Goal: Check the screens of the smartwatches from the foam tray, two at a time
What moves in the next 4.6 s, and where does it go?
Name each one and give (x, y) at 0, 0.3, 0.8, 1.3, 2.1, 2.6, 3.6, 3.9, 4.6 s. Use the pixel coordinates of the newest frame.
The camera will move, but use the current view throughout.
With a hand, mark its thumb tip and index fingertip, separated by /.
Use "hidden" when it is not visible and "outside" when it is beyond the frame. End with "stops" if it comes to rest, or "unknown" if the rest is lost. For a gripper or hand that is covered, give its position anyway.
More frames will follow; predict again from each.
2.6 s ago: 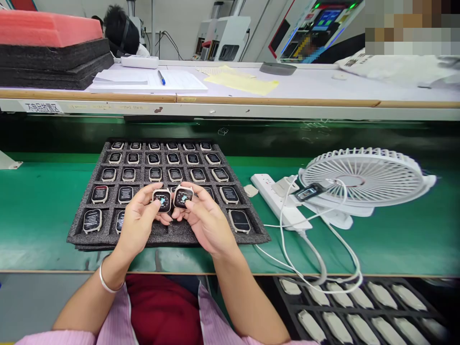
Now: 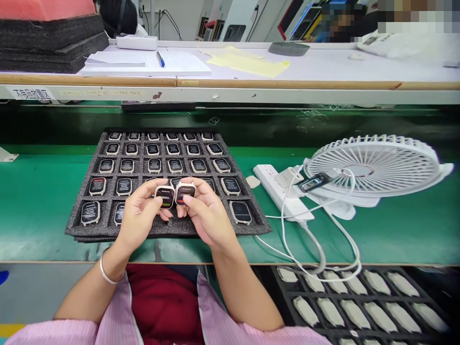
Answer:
silver square smartwatch body: (165, 196) (164, 194) (212, 315) (119, 239) (166, 193) stops
silver square smartwatch body: (185, 194) (185, 191) (179, 186) (184, 188) (193, 191) stops
left hand: (165, 197)/(167, 182) (166, 197)/(166, 180) outside/(228, 245) (135, 278)/(134, 184) (178, 204)/(166, 174) (176, 203)/(168, 173) (177, 207)/(171, 179) (175, 205)/(170, 178) (173, 207)/(169, 179)
right hand: (180, 196)/(182, 183) (178, 199)/(181, 182) (177, 196)/(180, 171) unknown

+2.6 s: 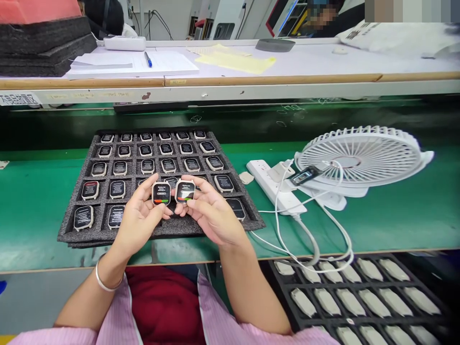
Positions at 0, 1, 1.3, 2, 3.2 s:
left hand: (168, 204)/(159, 174) (170, 207)/(163, 180) (167, 206)/(161, 179) (166, 208)/(161, 180) (164, 203)/(167, 185)

